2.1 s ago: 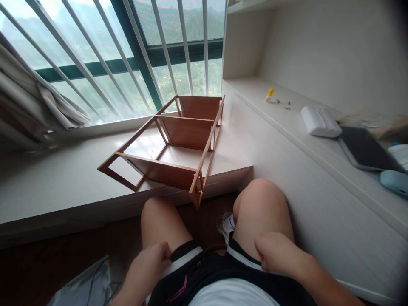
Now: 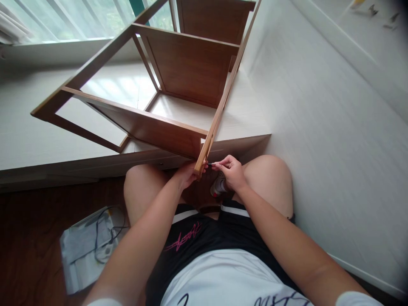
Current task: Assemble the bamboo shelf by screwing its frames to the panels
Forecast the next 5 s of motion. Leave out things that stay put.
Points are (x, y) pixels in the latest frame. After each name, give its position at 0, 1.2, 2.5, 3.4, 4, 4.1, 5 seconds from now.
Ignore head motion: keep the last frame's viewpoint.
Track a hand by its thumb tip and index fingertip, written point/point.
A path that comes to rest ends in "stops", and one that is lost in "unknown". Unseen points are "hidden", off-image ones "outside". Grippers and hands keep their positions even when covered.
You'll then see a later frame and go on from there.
right hand: (216, 164)/(221, 165) (217, 166)/(222, 168) (214, 167)/(213, 167) stops

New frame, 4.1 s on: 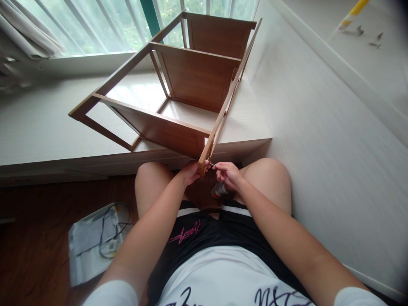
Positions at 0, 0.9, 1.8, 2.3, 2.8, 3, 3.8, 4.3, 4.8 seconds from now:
right hand: (215, 166)/(214, 169) (217, 166)/(216, 169) (218, 166)/(215, 165) (219, 165)/(217, 165) (219, 166)/(216, 165) (219, 166)/(216, 166) (218, 165)/(221, 175) (218, 165)/(219, 171) (218, 166)/(220, 172)

